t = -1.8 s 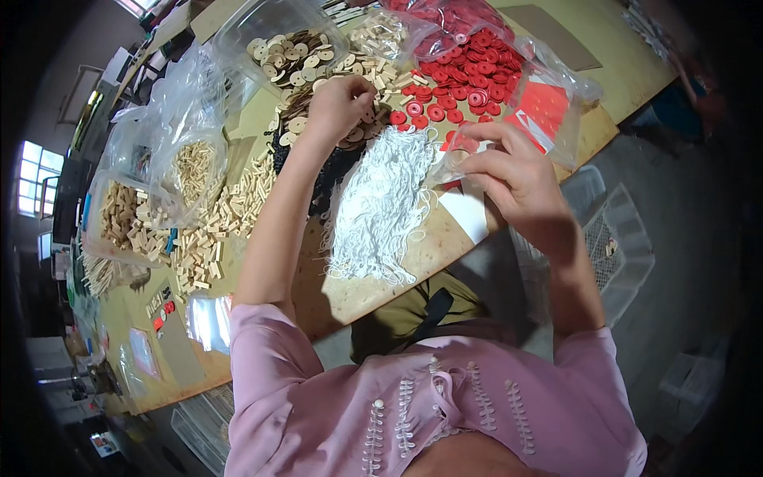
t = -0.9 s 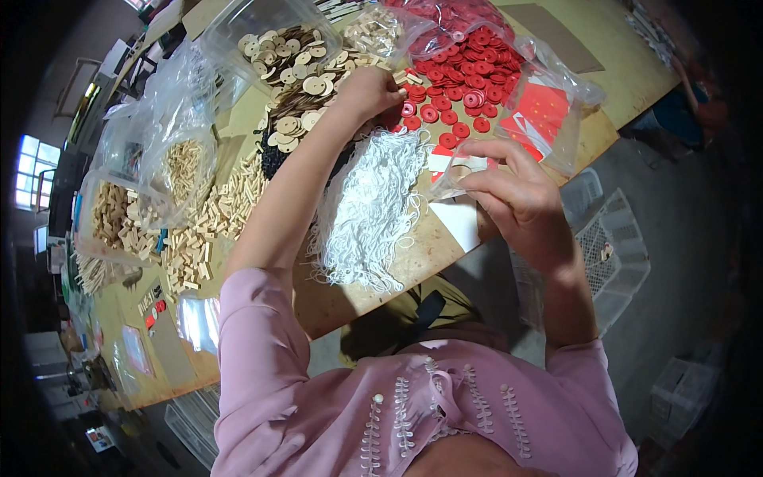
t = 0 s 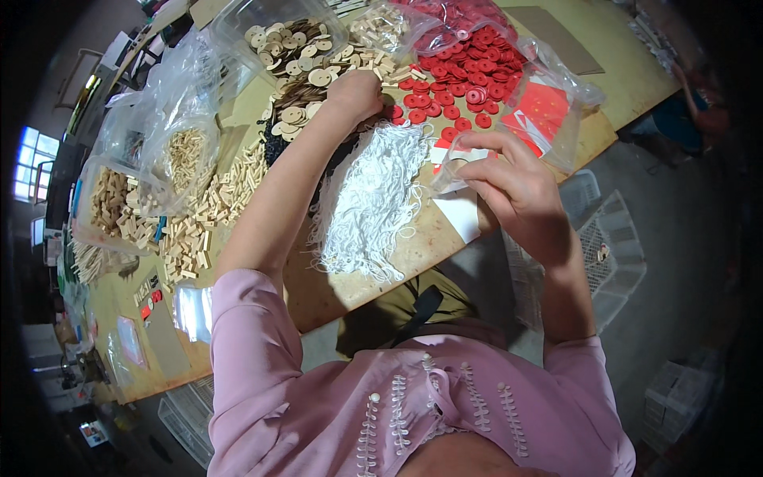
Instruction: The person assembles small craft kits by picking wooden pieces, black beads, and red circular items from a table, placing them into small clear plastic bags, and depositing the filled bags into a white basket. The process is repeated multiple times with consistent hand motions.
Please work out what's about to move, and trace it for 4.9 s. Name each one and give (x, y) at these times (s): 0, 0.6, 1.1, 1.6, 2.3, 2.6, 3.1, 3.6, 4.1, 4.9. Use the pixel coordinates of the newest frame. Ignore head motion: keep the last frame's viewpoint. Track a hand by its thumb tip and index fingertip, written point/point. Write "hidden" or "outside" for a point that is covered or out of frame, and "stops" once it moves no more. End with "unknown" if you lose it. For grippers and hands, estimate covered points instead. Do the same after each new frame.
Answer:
small clear zip bag: (452, 173) (432, 170) (439, 168) (485, 177) (473, 175) (441, 187) (401, 237) (381, 256) (398, 280) (398, 300)
small flat wooden pieces: hidden (442, 127) (442, 163) (484, 181) (479, 169) hidden hidden hidden (385, 286) (388, 309)
red plastic discs: hidden hidden hidden (424, 101) (441, 93) (453, 169) (404, 235) (390, 252) (407, 274) (407, 294)
left hand: (380, 104)/(372, 96) (448, 138)/(433, 126) (420, 99)/(425, 93) (428, 111)/(431, 88) (441, 91)/(437, 88) (455, 175)/(449, 160) (461, 173)/(422, 159) (408, 190)/(386, 143) (414, 298)/(400, 272) (420, 312)/(412, 274)
right hand: (476, 182)/(467, 171) (448, 180)/(443, 170) (452, 184)/(448, 169) (514, 197)/(503, 183) (488, 192)/(483, 178) (449, 210)/(443, 198) (426, 241)/(417, 233) (413, 248)/(406, 237) (422, 267)/(405, 265) (426, 293)/(415, 293)

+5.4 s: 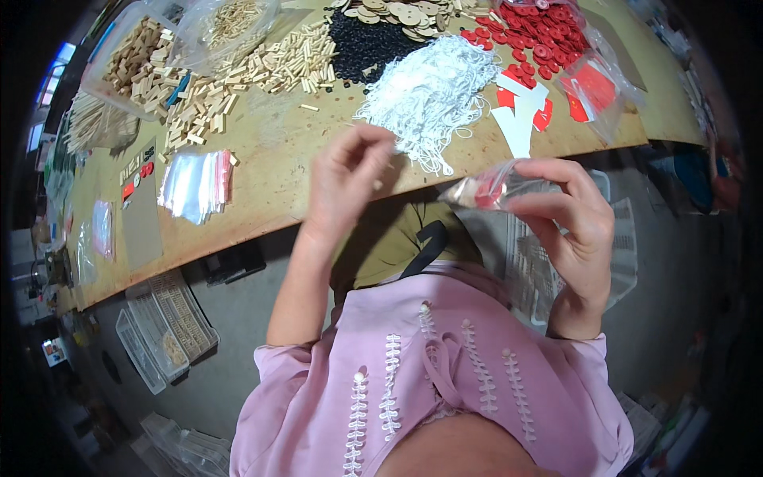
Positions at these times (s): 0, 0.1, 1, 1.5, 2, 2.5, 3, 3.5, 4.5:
small clear zip bag: (483, 191) (496, 173) (478, 171) (465, 168) (408, 174) (395, 192) (396, 173) (385, 179) (393, 196)
small flat wooden pieces: (463, 191) (481, 172) hidden hidden hidden hidden hidden hidden hidden
red plastic discs: (489, 191) (497, 174) (481, 172) (455, 170) (434, 170) (411, 169) (389, 170) (386, 181) (380, 205)
white string: hidden (378, 139) (342, 123) (313, 121) (403, 171) (398, 188) (406, 169) (403, 179) (396, 198)
left hand: (393, 154)/(395, 143) (371, 139)/(371, 132) (336, 130)/(338, 124) (295, 129)/(292, 122) (378, 203)/(387, 186) (400, 231)/(379, 196) (372, 198)/(367, 180) (382, 187)/(378, 176) (353, 181)/(346, 179)
right hand: (522, 213)/(515, 199) (526, 204)/(521, 191) (505, 205)/(498, 191) (487, 201)/(481, 189) (406, 206)/(397, 196) (405, 216)/(398, 207) (412, 196)/(408, 190) (408, 189)/(399, 179) (412, 172)/(405, 162)

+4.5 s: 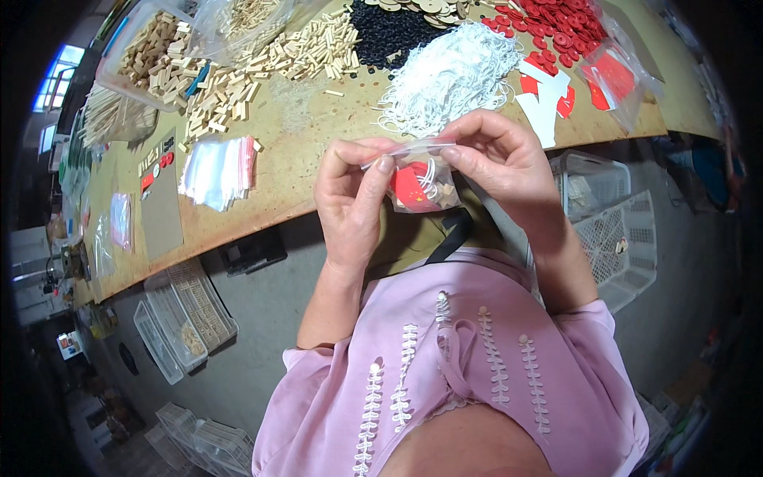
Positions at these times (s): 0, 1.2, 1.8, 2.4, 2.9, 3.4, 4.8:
small clear zip bag: (421, 180) (422, 174) (441, 178) (574, 192) (578, 226) stops
red plastic discs: (411, 185) (430, 191) (473, 201) hidden hidden hidden hidden
white string: (428, 179) (430, 215) hidden hidden hidden hidden hidden
white perforated basket: (610, 250) (610, 250) (610, 250) (610, 250) (609, 259) (603, 252) (583, 209)
left hand: (384, 161)/(377, 159) (408, 161)/(429, 151) (437, 174)/(433, 175) (447, 174)/(445, 164) (441, 172)/(441, 169) (453, 184)/(452, 182) (456, 229)/(455, 225)
right hand: (444, 153)/(436, 143) (468, 215)/(462, 209) (466, 172)/(451, 161) (595, 209)/(605, 204) (554, 232)/(558, 229) (555, 219)/(556, 217) (538, 206)/(540, 197)

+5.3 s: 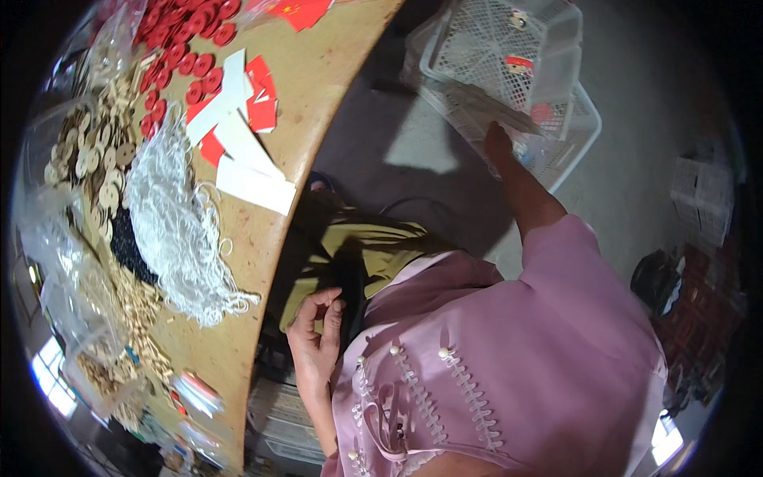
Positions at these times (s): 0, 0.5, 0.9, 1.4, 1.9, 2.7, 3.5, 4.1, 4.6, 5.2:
brownish flat sheet: (486, 106) (479, 131) hidden hidden hidden hidden hidden hidden hidden hidden
small clear zip bag: hidden hidden hidden (198, 378) (253, 392) (252, 356) (283, 390) (274, 377) (253, 380) (232, 399)
small wooden blocks: hidden hidden hidden hidden hidden hidden hidden hidden (161, 351) (204, 414)
left hand: (338, 303)/(335, 294) (361, 308)/(359, 297) (338, 335)/(335, 329) (203, 376)/(209, 377) (249, 398)/(247, 398) (274, 371)/(270, 373) (291, 393)/(284, 394) (176, 364)/(167, 356) (165, 350)/(159, 350) (206, 414)/(188, 411)
right hand: (486, 137)/(491, 126) (480, 170)/(482, 161) (470, 169)/(476, 157) (372, 249)/(366, 247) (252, 382)/(256, 379) (270, 369)/(280, 364) (274, 374)/(270, 381) (286, 368)/(276, 379) (269, 370)/(257, 382) (248, 390)/(239, 398)

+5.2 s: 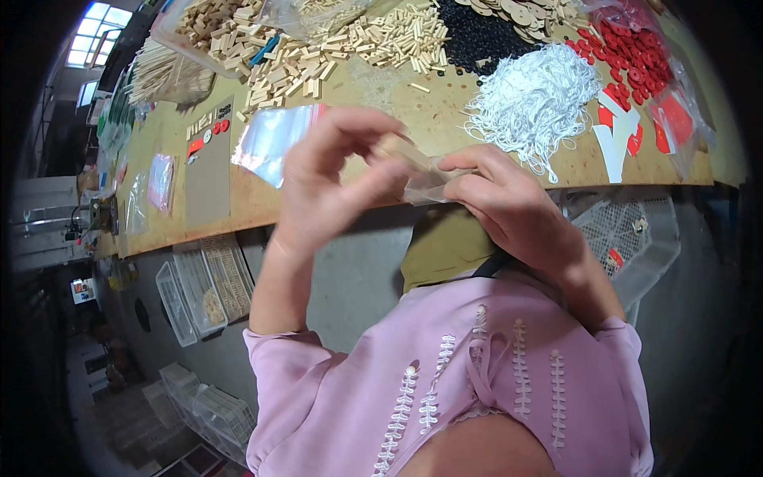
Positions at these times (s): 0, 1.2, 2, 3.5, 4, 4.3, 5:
small clear zip bag: (429, 184) (453, 194) (467, 202) (486, 204) (494, 197) (470, 169) (496, 184)
small wooden blocks: (399, 150) (455, 200) (472, 204) (490, 211) (496, 203) (477, 176) hidden
short wooden pegs: hidden hidden hidden (393, 63) (391, 64) (455, 99) hidden
left hand: (395, 153)/(387, 124) (347, 59)/(347, 41) (352, 65)/(347, 56) (403, 70)/(386, 70) (395, 63)/(392, 67) (445, 111)/(444, 99) (470, 45)/(454, 30)
right hand: (469, 199)/(460, 192) (480, 208)/(476, 201) (495, 218)/(491, 213) (510, 220)/(502, 210) (515, 213)/(509, 202) (501, 191)/(489, 179) (522, 199)/(518, 186)

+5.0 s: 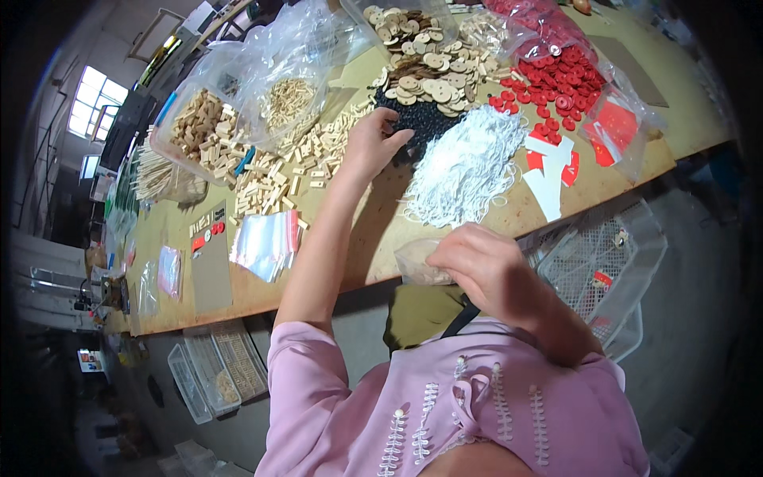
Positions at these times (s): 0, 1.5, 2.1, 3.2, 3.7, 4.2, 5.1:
small clear zip bag: (421, 261) (438, 261) (438, 262) (439, 265) (440, 267) (441, 269) (423, 241)
handful of black beads: hidden (391, 135) (391, 136) (392, 137) (400, 138) (392, 129) (389, 199)
left hand: (407, 134)/(394, 122) (380, 121)/(401, 118) (383, 126)/(402, 119) (411, 138)/(403, 134) (416, 142)/(408, 134) (409, 125)/(405, 122) (360, 159)/(391, 175)
right hand: (449, 268)/(437, 260) (462, 273)/(453, 264) (462, 273)/(451, 265) (465, 274)/(457, 268) (466, 275)/(458, 268) (464, 279)/(457, 273) (444, 258)/(436, 252)

